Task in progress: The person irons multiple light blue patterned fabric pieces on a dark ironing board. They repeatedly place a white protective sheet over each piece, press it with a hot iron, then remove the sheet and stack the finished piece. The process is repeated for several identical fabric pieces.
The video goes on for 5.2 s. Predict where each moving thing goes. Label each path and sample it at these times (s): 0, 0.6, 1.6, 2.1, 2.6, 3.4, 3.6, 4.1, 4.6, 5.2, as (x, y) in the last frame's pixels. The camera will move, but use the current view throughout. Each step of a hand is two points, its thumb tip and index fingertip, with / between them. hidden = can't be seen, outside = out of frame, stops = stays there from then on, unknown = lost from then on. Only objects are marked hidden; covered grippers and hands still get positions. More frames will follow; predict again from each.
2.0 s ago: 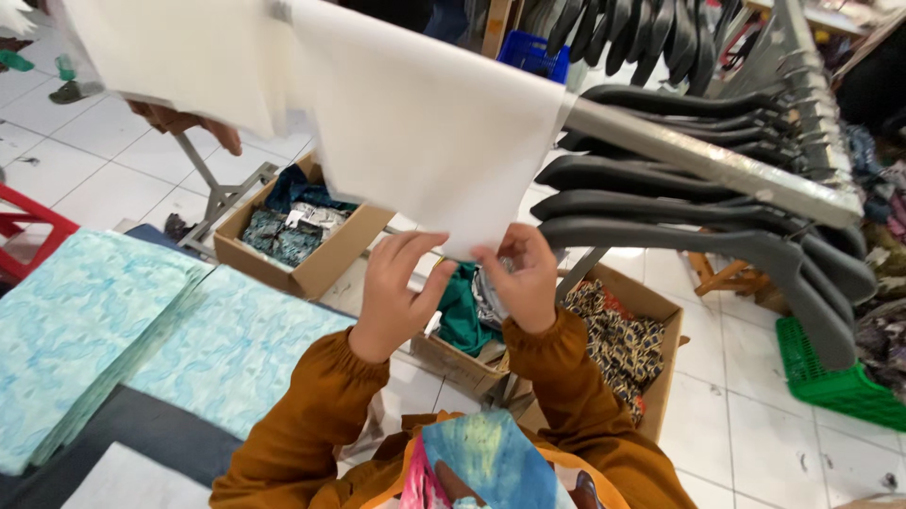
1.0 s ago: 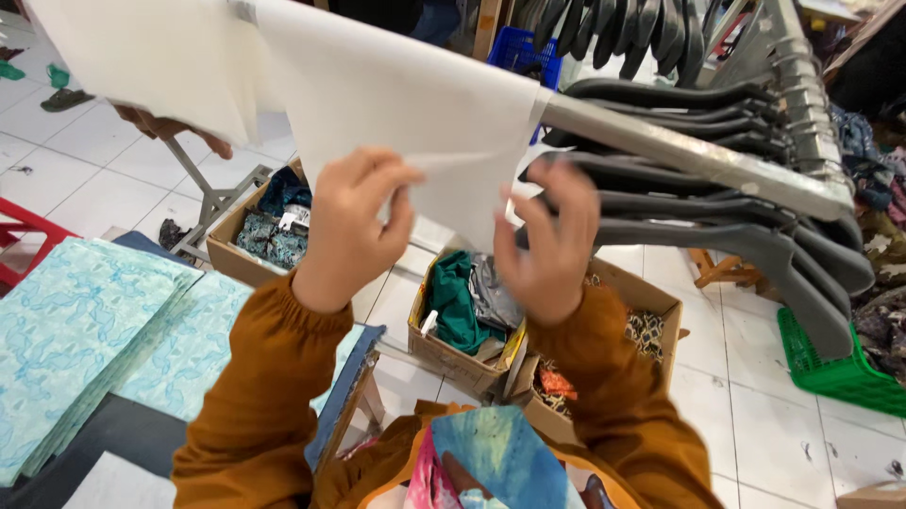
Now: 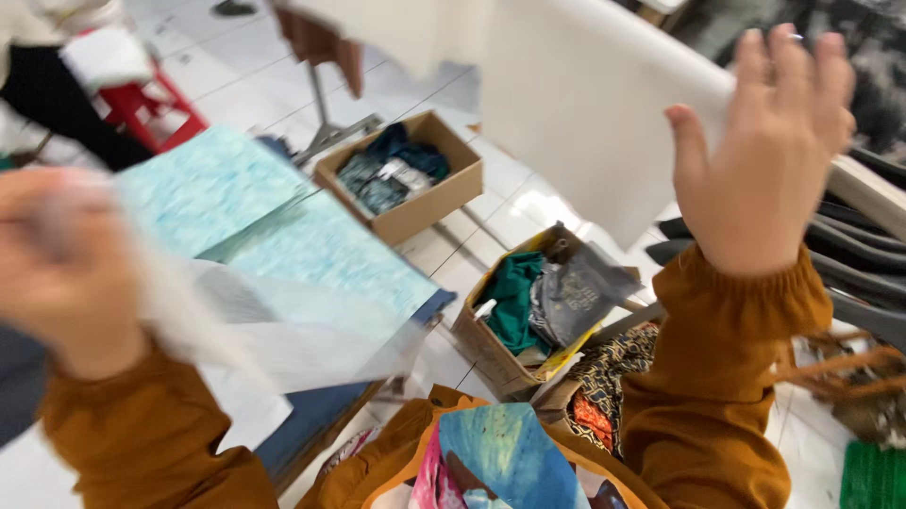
thin translucent white sheet: (269, 322) (122, 481) outside (160, 424) (138, 429) stops
light blue patterned fabric piece: (333, 254) (333, 254) (333, 254) (333, 254) (333, 254) (307, 261) (255, 371) outside outside (215, 464)
left hand: (193, 194)/(173, 194) (121, 467)/(103, 467) outside (67, 467)/(37, 468) (138, 461)/(117, 449) (147, 483)/(125, 479) (129, 469)/(107, 463) outside/(172, 493) outside (95, 499)/(94, 501)
right hand: (668, 123)/(727, 68) (207, 414)/(192, 405) (251, 386)/(253, 385) (261, 327)/(262, 325) (316, 321)/(308, 303) (289, 283)/(292, 276) (230, 372)/(238, 364) outside outside/(130, 508) (239, 392)/(253, 382)

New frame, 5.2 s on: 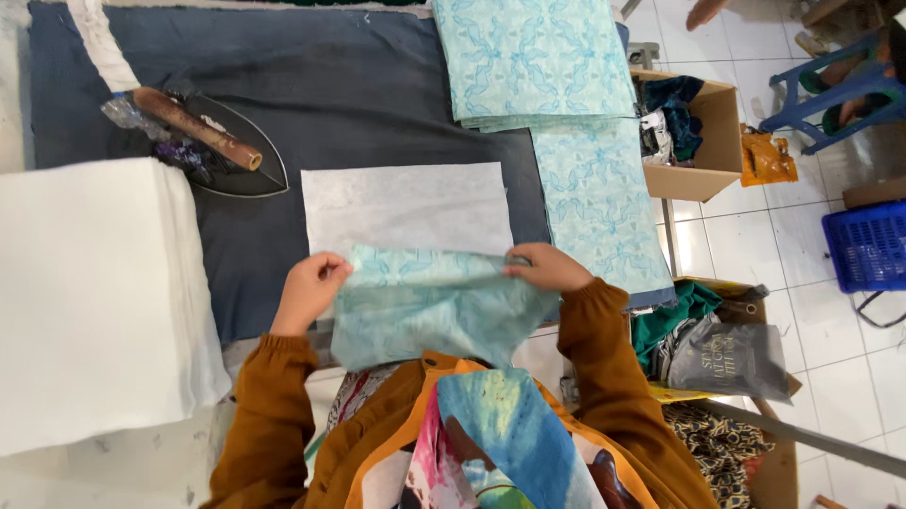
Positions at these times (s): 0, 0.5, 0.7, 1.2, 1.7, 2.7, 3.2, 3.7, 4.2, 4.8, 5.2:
thin translucent white sheet: (406, 209) (406, 209) (406, 209) (416, 174) hidden hidden hidden hidden hidden hidden hidden
light blue patterned fabric piece: (432, 304) (426, 272) (430, 268) (419, 263) (420, 245) (446, 284) (439, 274) (384, 250) (376, 236) (356, 125) (393, 237)
left hand: (347, 263)/(342, 262) (332, 224)/(321, 220) (342, 208)/(328, 200) (341, 196)/(330, 192) (322, 188)/(316, 179) (264, 270)/(254, 254) (236, 271)/(226, 260) (169, 233)/(157, 230) (168, 228)/(112, 232) (127, 126)/(119, 120) (158, 234)/(142, 224)
right hand: (503, 271)/(506, 267) (480, 207)/(487, 204) (480, 207)/(488, 204) (481, 213)/(488, 194) (515, 197)/(524, 184) (628, 221)/(649, 204) (635, 232)/(658, 216) (563, 223)/(579, 208) (573, 196)/(572, 190) (549, 114)/(549, 108) (601, 197)/(599, 188)

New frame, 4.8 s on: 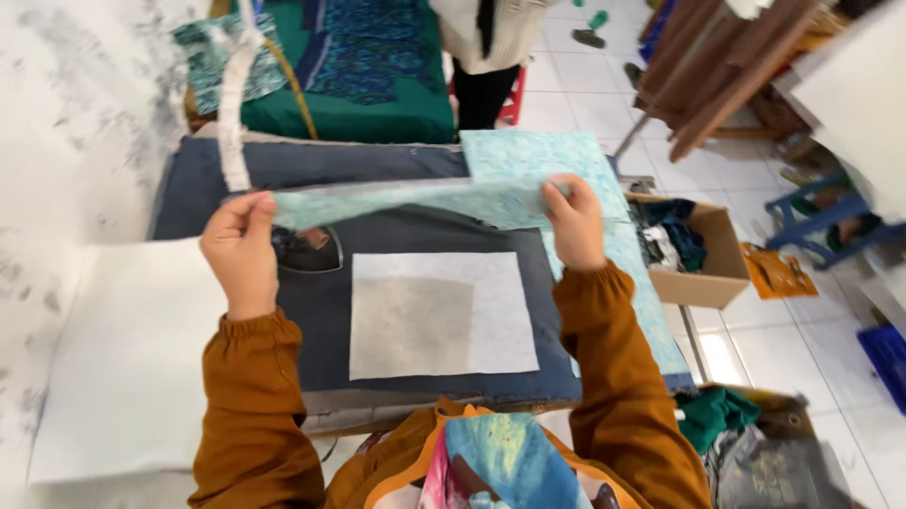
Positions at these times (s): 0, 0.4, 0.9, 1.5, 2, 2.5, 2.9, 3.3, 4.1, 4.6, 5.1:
light blue patterned fabric piece: (411, 202) (437, 273) (457, 297) (466, 283) (466, 293) (435, 283) (431, 279) (432, 282) (438, 281) (457, 317) (456, 345)
left hand: (271, 201)/(267, 198) (285, 257)/(277, 250) (328, 265)/(320, 242) (329, 273)/(314, 250) (328, 271)/(312, 253) (284, 259)/(260, 253) (282, 257)/(261, 252) (279, 258)/(260, 254) (295, 256)/(283, 248) (331, 351)/(323, 338) (342, 309)/(330, 306)
right hand: (548, 187)/(548, 184) (595, 237)/(593, 231) (619, 254)/(617, 250) (629, 257)/(630, 254) (630, 261)/(632, 256) (599, 260)/(599, 254) (598, 259)/(600, 254) (602, 260)/(604, 257) (587, 246)/(590, 243) (604, 317)/(608, 314) (577, 281)/(578, 280)

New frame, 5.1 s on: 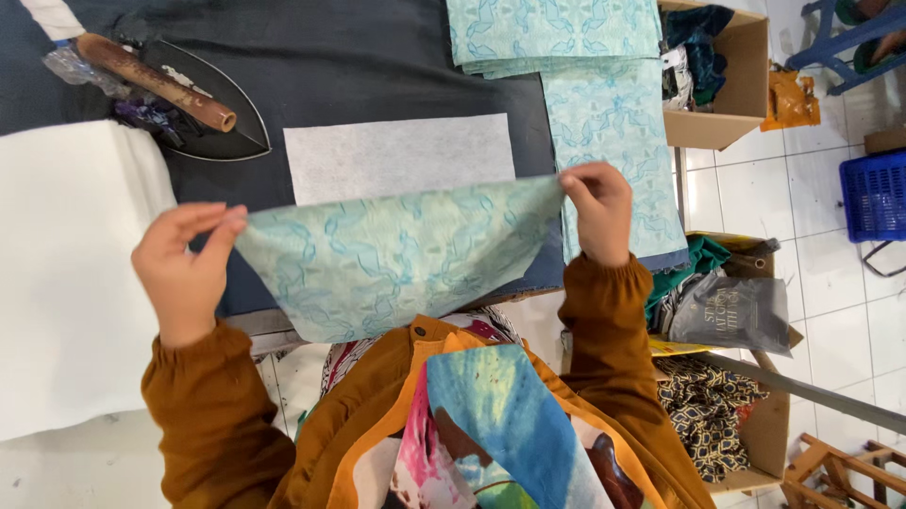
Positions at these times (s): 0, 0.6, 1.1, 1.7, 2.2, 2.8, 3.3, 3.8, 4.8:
light blue patterned fabric piece: (403, 259) (413, 210) (414, 208) (416, 206) (406, 204) stops
black iron with wooden handle: (181, 99) (181, 99) (181, 99) (181, 99) (181, 99) (181, 99) (181, 99) (192, 104) (322, 166)
left hand: (239, 221)/(221, 216) (298, 156)/(295, 152) (295, 147)/(302, 148) (297, 149)/(303, 151) (355, 236)/(336, 207) (363, 273)/(332, 242) (229, 202)/(223, 158) (194, 104)/(173, 85) (339, 183)/(331, 149)
right hand: (566, 180)/(568, 178) (505, 128)/(508, 128) (499, 132)/(505, 134) (498, 130)/(504, 131) (491, 211)/(489, 188) (475, 270)/(482, 229) (468, 209)/(479, 170) (448, 237)/(442, 222) (335, 317)/(324, 298)

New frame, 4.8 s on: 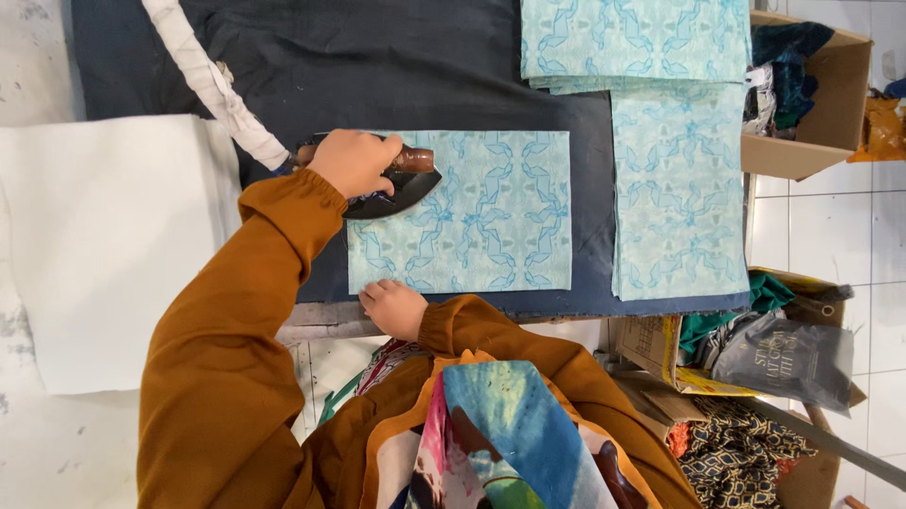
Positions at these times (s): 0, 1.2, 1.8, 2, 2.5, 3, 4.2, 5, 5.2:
black iron with wooden handle: (375, 177) (394, 205) (379, 247) (429, 220) (436, 124) (514, 164) (530, 293) (401, 288) (384, 297)
left hand: (390, 188)/(384, 153) (407, 211)/(410, 203) (398, 265)/(391, 244) (445, 216)/(444, 205) (459, 131)/(448, 98) (547, 160)/(545, 156) (565, 303)/(560, 301) (420, 304)/(420, 302) (405, 307)/(399, 302)
right hand: (373, 314)/(364, 295) (525, 186)/(535, 144) (506, 275)/(502, 238) (487, 321)/(480, 284) (502, 311)/(500, 277) (519, 314)/(518, 285) (555, 129)/(558, 108) (555, 204)/(549, 174) (566, 229)/(549, 205)

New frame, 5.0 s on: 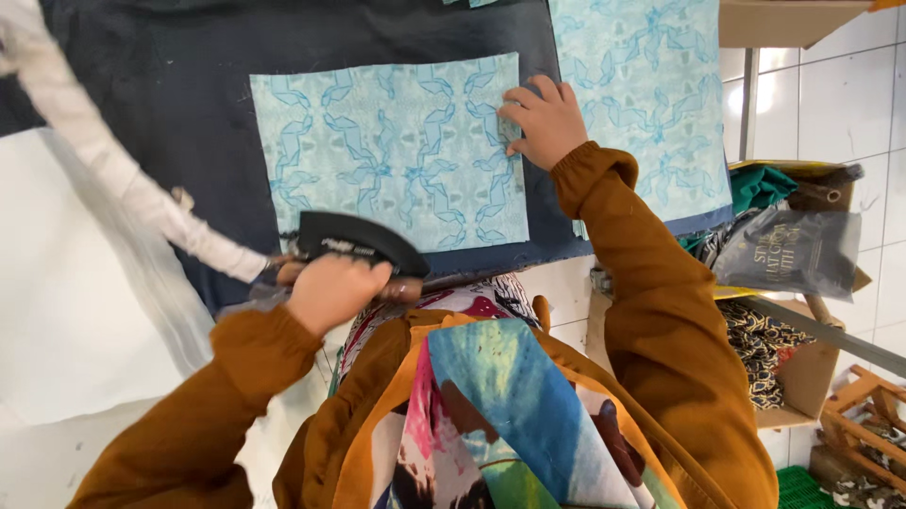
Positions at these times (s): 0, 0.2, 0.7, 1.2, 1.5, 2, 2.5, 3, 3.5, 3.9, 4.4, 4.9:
light blue patterned fabric piece: (394, 158) (394, 158) (394, 158) (394, 158) (394, 158) (414, 148) (440, 159) stops
black iron with wooden handle: (354, 259) (335, 271) (322, 181) (309, 185) (191, 162) (174, 142) (178, 134) (370, 95) (346, 77) (372, 183) (314, 264) (441, 98)
left hand: (371, 276)/(370, 273) (352, 282)/(344, 278) (323, 168)/(318, 154) (332, 197)/(304, 167) (201, 181)/(182, 157) (298, 236)/(278, 233) (181, 127)/(158, 120) (395, 128)/(384, 70) (358, 63)/(343, 30) (392, 203)/(374, 166) (337, 310)/(334, 274) (463, 123)/(449, 78)
right hand: (513, 148)/(503, 114) (526, 176)/(503, 150) (509, 274)/(505, 245) (509, 268)/(502, 240) (512, 245)/(518, 228) (533, 213)/(546, 214) (492, 240)/(490, 214) (515, 254)/(521, 224) (519, 256)/(523, 226) (519, 254)/(523, 224) (520, 253)/(525, 224) (525, 262)/(525, 237)

